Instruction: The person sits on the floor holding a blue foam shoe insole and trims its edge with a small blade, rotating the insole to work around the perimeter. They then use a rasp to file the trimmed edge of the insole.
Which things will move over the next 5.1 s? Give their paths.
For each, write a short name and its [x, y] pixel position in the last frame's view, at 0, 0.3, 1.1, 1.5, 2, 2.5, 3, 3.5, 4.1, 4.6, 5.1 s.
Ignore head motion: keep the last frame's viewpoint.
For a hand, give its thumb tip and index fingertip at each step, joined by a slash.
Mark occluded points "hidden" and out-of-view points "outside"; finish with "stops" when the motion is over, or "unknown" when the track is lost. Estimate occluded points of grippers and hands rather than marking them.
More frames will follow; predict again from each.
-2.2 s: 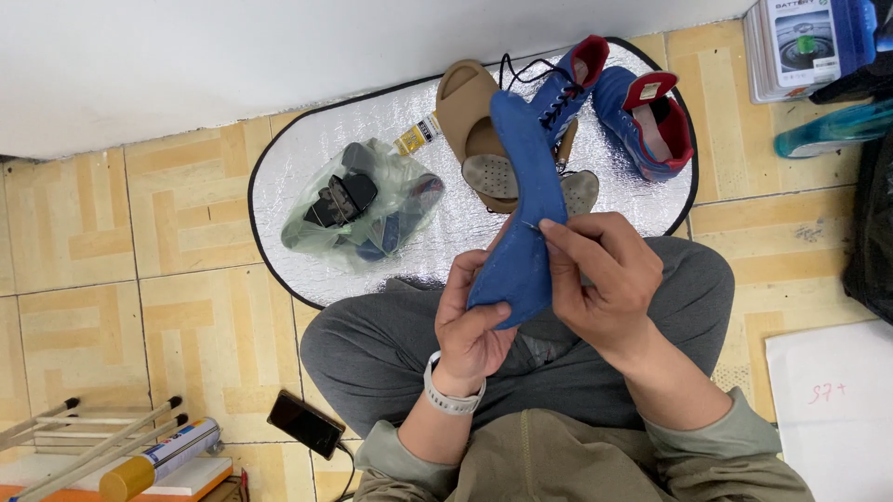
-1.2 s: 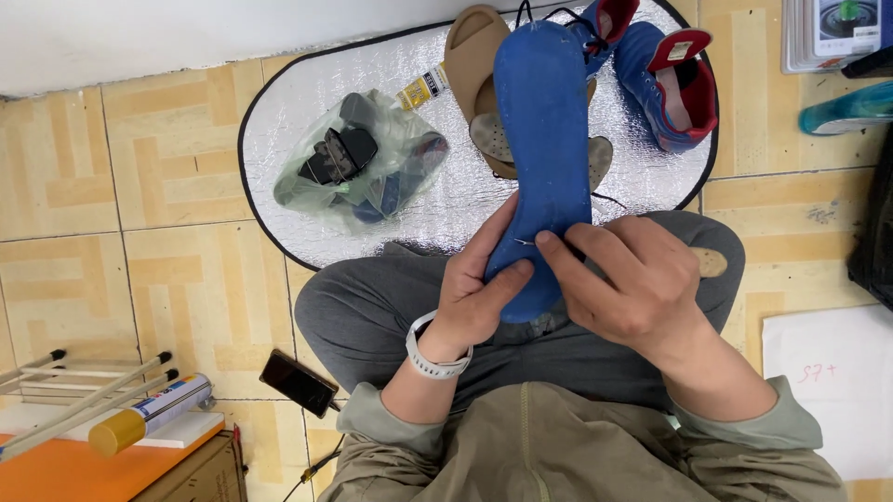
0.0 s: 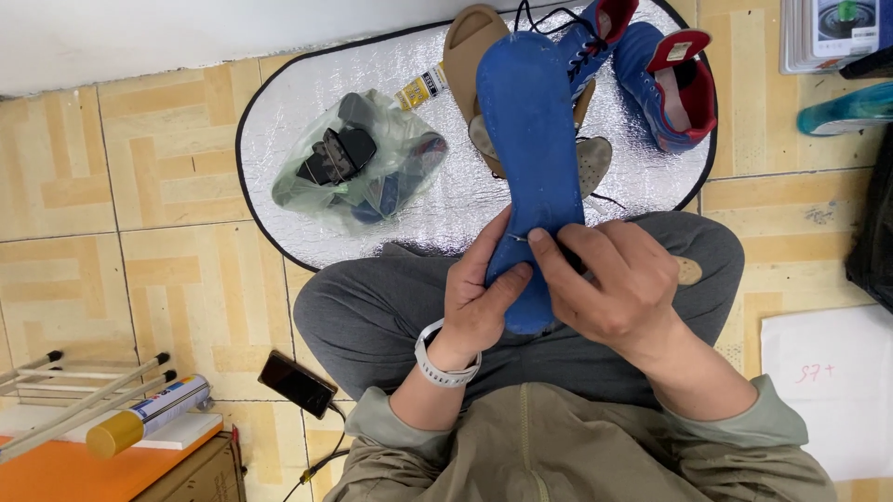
wooden-handled metal trimming tool: [583, 257] [581, 260] [589, 250] [580, 256] [575, 248] [568, 257] [566, 256] [573, 246] [571, 239] [578, 238] [573, 248]
left hand: [524, 269]/[513, 208] [523, 270]/[514, 209] [527, 266]/[514, 206] [524, 265]/[513, 208] [521, 264]/[508, 206] [517, 261]/[500, 205] [518, 258]/[503, 204] stops
right hand: [557, 254]/[534, 232] [554, 259]/[534, 236] [557, 245]/[536, 226] [555, 251]/[535, 233] [549, 246]/[528, 226] [545, 253]/[523, 230] [544, 248]/[524, 227] [546, 245]/[523, 222] [544, 239]/[524, 216] [549, 238]/[531, 216] [551, 247]/[529, 223]

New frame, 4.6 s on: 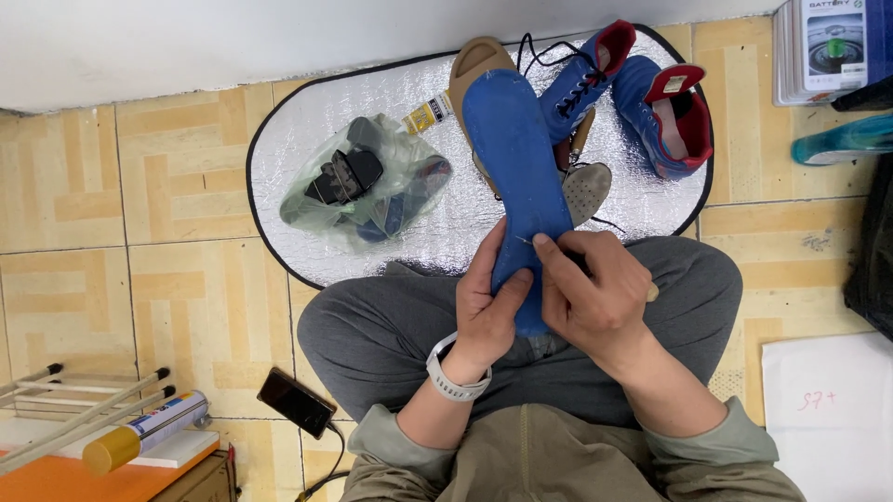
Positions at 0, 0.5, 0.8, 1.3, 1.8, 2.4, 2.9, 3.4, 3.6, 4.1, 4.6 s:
blue foam insole: [532, 199] [535, 205] [532, 205] [532, 226] [539, 267] [543, 284] [542, 262] [516, 197] [526, 143] [540, 89] [544, 93]
wooden-handled metal trimming tool: [578, 262] [574, 271] [571, 277] [580, 303] [594, 364] [603, 385] [601, 352] [561, 275] [566, 205] [566, 130] [571, 126]
left hand: [523, 275]/[509, 221] [524, 277]/[510, 223] [524, 280]/[507, 226] [525, 308]/[507, 252] [535, 349]/[513, 286] [536, 368]/[513, 307] [537, 347]/[515, 285] [512, 279]/[492, 222] [510, 229]/[497, 167] [516, 161]/[513, 104] [516, 162]/[516, 111]
right hand: [550, 261]/[533, 240] [552, 269]/[531, 247] [548, 273]/[530, 253] [554, 301]/[533, 282] [567, 358]/[543, 345] [568, 380]/[544, 369] [570, 350]/[543, 333] [540, 275]/[515, 255] [545, 208]/[521, 187] [548, 136]/[530, 108] [548, 134]/[533, 109]

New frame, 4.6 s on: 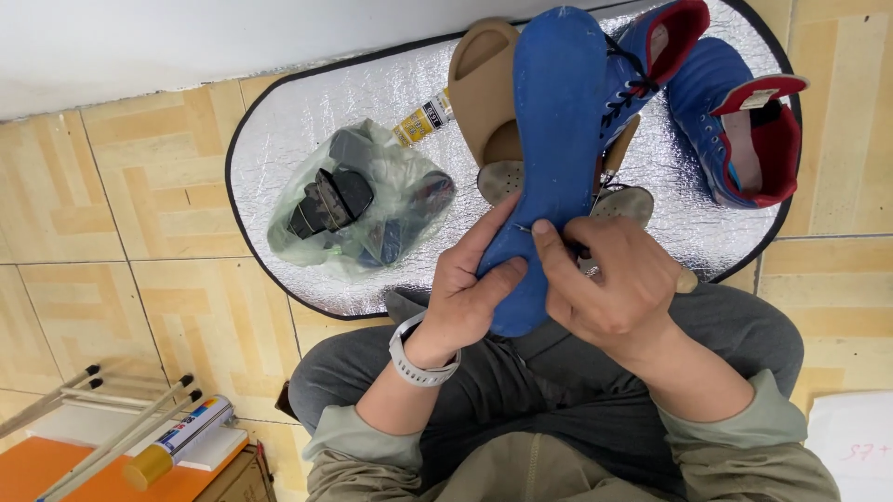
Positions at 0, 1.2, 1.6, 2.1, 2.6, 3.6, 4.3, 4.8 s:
blue foam insole: [557, 174] [565, 187] [559, 191] [560, 191] [558, 187] [555, 184] [556, 305] [453, 457]
wooden-handled metal trimming tool: [587, 254] [603, 255] [601, 257] [597, 259] [604, 247] [607, 242] [597, 415] outside
left hand: [517, 267]/[518, 197] [520, 272]/[525, 205] [518, 271]/[522, 204] [516, 272]/[521, 205] [519, 268]/[520, 200] [522, 266]/[518, 201] [510, 387]/[510, 315] outside/[421, 452]
right hand: [556, 252]/[535, 230] [574, 248]/[545, 228] [574, 249]/[545, 227] [569, 258]/[540, 233] [573, 247]/[545, 220] [577, 243]/[548, 217] [551, 392]/[527, 385] outside

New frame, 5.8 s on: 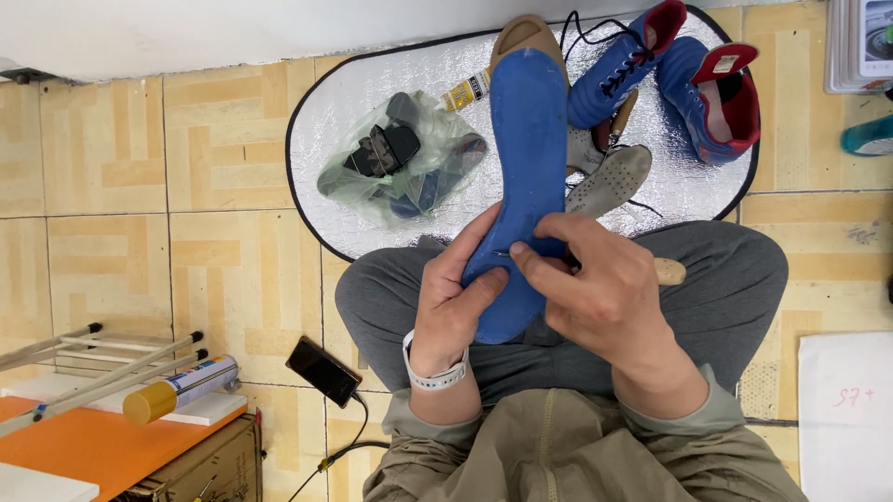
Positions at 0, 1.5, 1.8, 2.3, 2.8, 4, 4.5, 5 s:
blue foam insole: [532, 195] [539, 172] [540, 168] [542, 164] [535, 165] [535, 164] [515, 162] [515, 160]
wooden-handled metal trimming tool: [575, 264] [586, 228] [590, 224] [604, 208] [593, 214] [593, 210] [624, 215] [582, 231]
left hand: [505, 276]/[501, 206] [519, 257]/[509, 191] [523, 255]/[512, 191] [525, 250]/[511, 191] [523, 250]/[510, 190] [524, 246]/[510, 187] [514, 238]/[494, 179] [518, 238]/[491, 183]
right hand: [554, 259]/[520, 241] [561, 231]/[537, 215] [563, 223]/[541, 209] [567, 214]/[546, 196] [561, 216]/[541, 199] [557, 222]/[539, 203] [603, 216]/[575, 193] [544, 219]/[543, 208]

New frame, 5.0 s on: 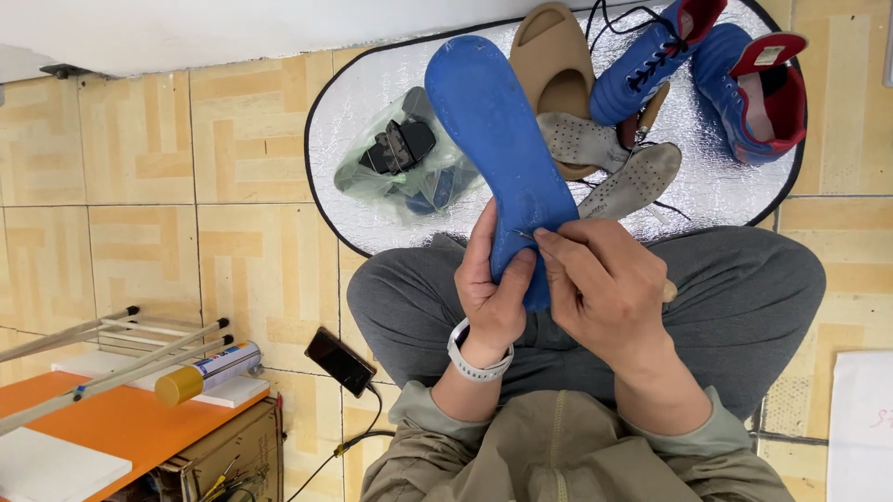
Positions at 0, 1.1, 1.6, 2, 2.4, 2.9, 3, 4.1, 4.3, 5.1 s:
blue foam insole: [522, 174] [517, 176] [519, 173] [521, 175] [526, 177] [526, 180] [526, 177] [527, 175] [527, 174] [476, 204]
left hand: [523, 255]/[496, 198] [521, 252]/[494, 202] [524, 254]/[499, 204] [524, 258]/[500, 207] [528, 261]/[505, 210] [525, 261]/[502, 211] [524, 259]/[501, 209] [523, 260]/[502, 208] [526, 264]/[505, 211] [407, 234]/[495, 148]

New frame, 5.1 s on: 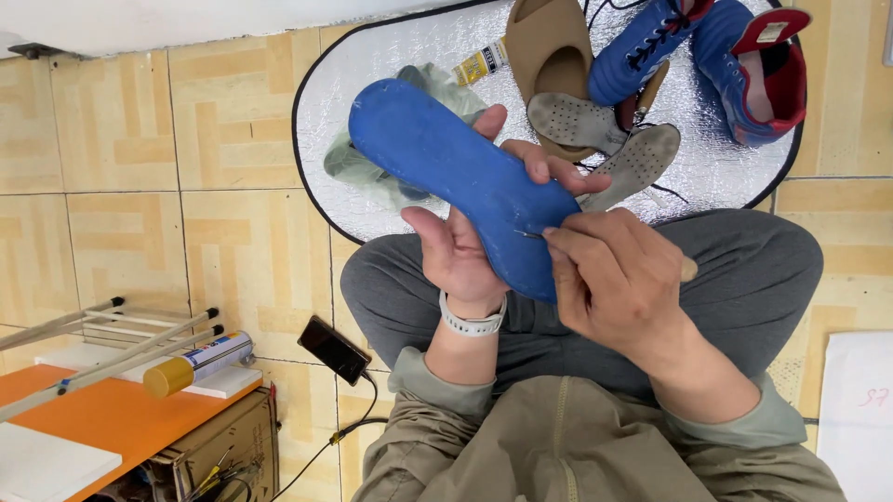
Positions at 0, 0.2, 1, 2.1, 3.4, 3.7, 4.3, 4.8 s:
blue foam insole: [477, 181] [450, 197] [441, 205] [459, 206] [444, 206] [442, 201] [430, 194] [305, 96]
wooden-handled metal trimming tool: [593, 250] [577, 268] [544, 285] [550, 281] [555, 290] [542, 286] [533, 273] [517, 223]
left hand: [404, 214]/[498, 120] [386, 231]/[474, 141] [386, 237]/[459, 163] [404, 239]/[482, 175] [390, 239]/[464, 163] [380, 230]/[448, 161] [366, 215]/[423, 145] [229, 117]/[256, 19]
right hand: [555, 240]/[549, 232] [542, 259]/[536, 251] [508, 265]/[512, 266] [523, 271]/[517, 264] [523, 275]/[521, 272] [528, 296]/[503, 269] [531, 298]/[487, 249] [520, 244]/[512, 203]

